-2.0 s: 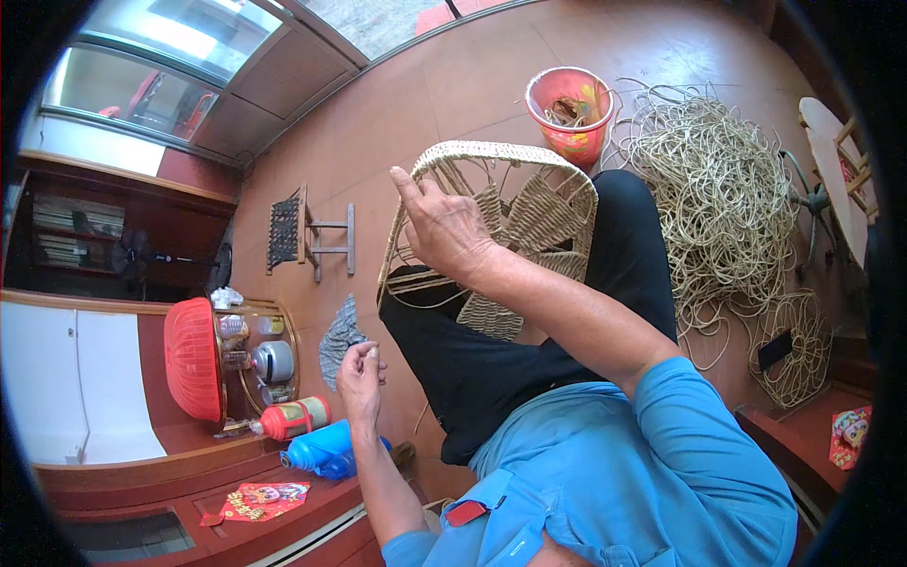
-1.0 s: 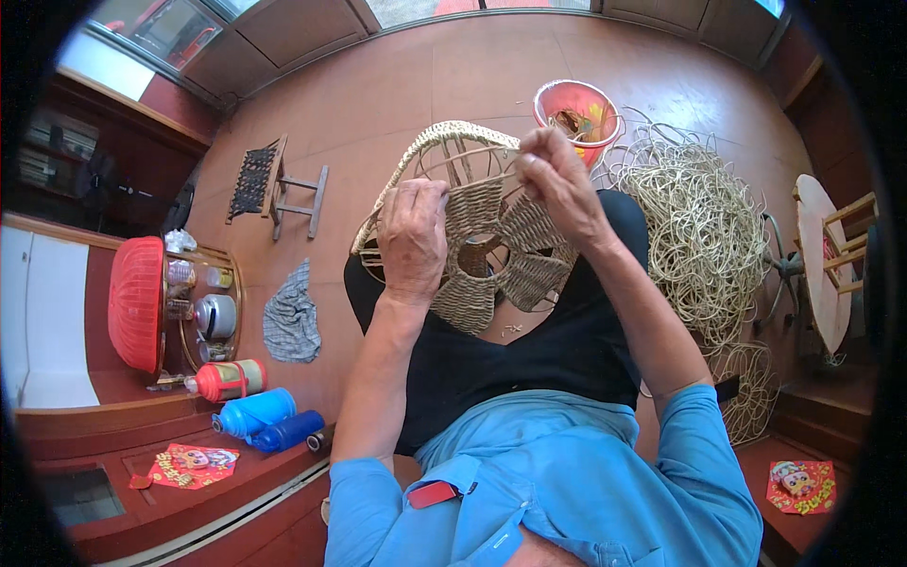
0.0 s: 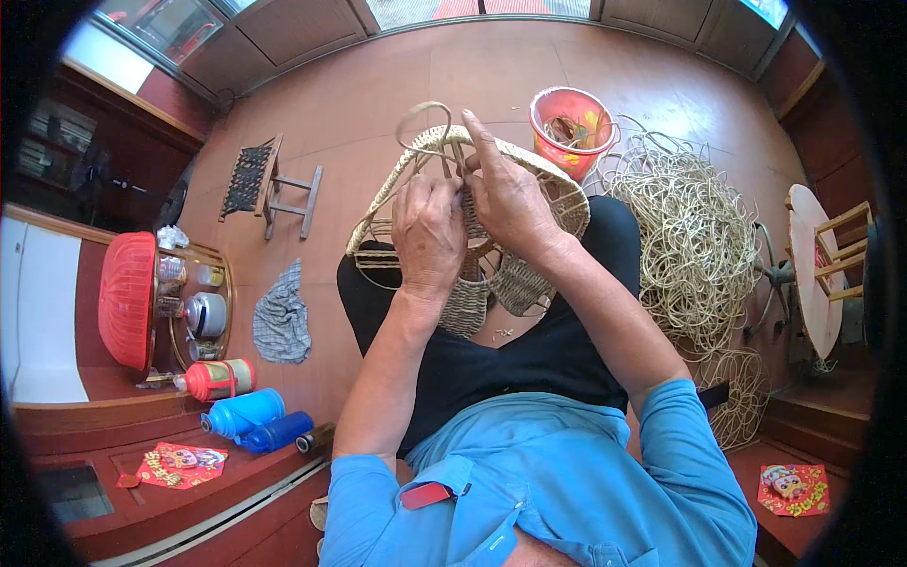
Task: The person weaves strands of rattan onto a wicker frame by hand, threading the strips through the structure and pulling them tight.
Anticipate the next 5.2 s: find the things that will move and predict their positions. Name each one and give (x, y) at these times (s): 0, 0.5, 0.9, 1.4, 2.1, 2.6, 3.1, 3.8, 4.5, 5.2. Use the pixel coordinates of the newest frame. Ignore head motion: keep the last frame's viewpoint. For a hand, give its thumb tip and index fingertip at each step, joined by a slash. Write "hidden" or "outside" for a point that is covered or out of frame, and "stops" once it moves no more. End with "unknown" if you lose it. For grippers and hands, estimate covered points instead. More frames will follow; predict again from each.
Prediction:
woven wicker frame: (472, 234) (483, 233) (490, 232) (487, 228) (493, 228) (470, 234) stops
rattan weaving strand: (425, 105) (520, 160) (628, 177) (661, 225) (572, 183) (463, 174) (436, 121) (454, 124) (401, 188) (295, 269)
left hand: (457, 196)/(457, 186) (488, 187)/(488, 177) (503, 174)/(494, 170) (499, 166)/(489, 148) (500, 167)/(481, 161) (431, 181)/(424, 177) (412, 113)/(403, 111) (448, 165)/(434, 151) (367, 207)/(358, 190) (204, 338)/(202, 335)
right hand: (477, 177)/(471, 115) (566, 157)/(560, 136) (753, 195)/(756, 198) (761, 257)/(762, 269) (645, 195)/(662, 163) (504, 202)/(489, 174) (469, 230)/(462, 177) (468, 214)/(461, 181) (440, 206)/(439, 193) (411, 199)/(425, 198)

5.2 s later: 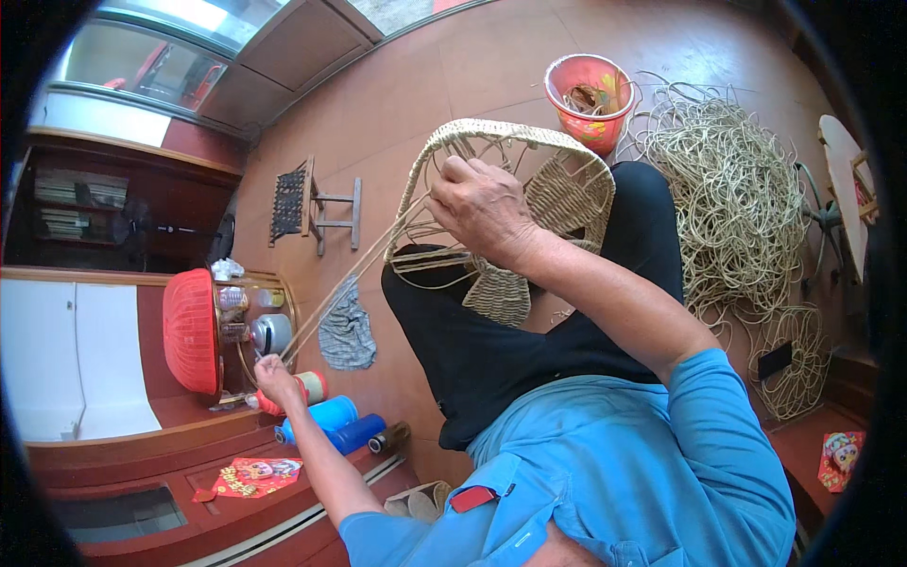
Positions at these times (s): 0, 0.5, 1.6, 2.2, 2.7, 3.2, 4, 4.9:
rattan weaving strand: (347, 281) (354, 301) (365, 309) (477, 180) (453, 106) (444, 102) (519, 144) (679, 149)
left hand: (268, 358)/(266, 355) (282, 392)/(289, 394) (362, 335)/(369, 336) (451, 198)/(451, 187) (471, 170)/(466, 169) (480, 181)/(477, 176) (500, 171)/(496, 164) (515, 153)/(505, 163)
right hand: (434, 201)/(447, 198) (434, 196)/(426, 177) (427, 194)/(419, 150) (501, 157)/(501, 151) (497, 127)/(502, 105) (500, 167)/(479, 112) (551, 141)/(547, 118) (782, 160)/(781, 161)

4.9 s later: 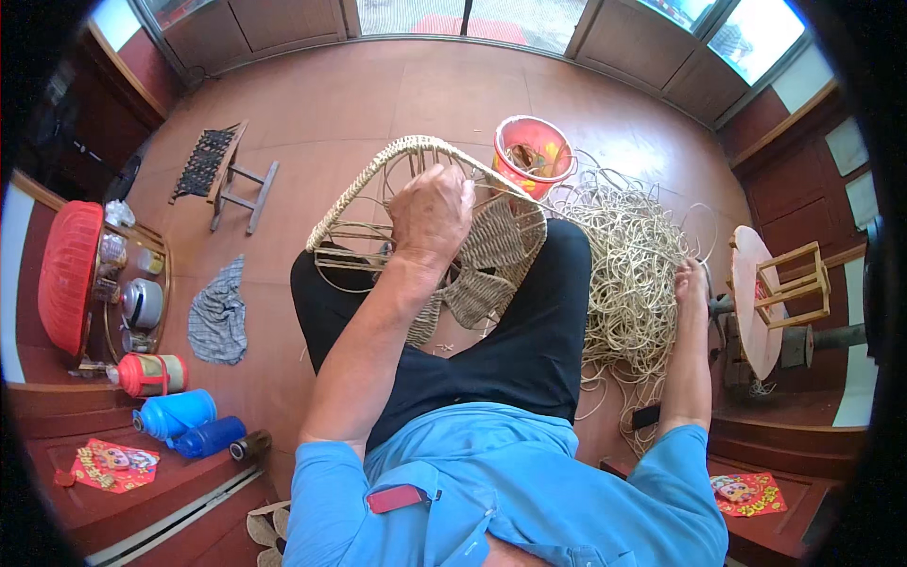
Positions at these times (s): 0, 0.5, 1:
rattan weaving strand: (595, 224) (506, 202) (444, 184)
left hand: (472, 182)/(457, 188) (468, 183)/(454, 188) (424, 173)/(420, 172)
right hand: (690, 252)/(688, 253) (483, 215)/(480, 180) (466, 188)/(468, 179)

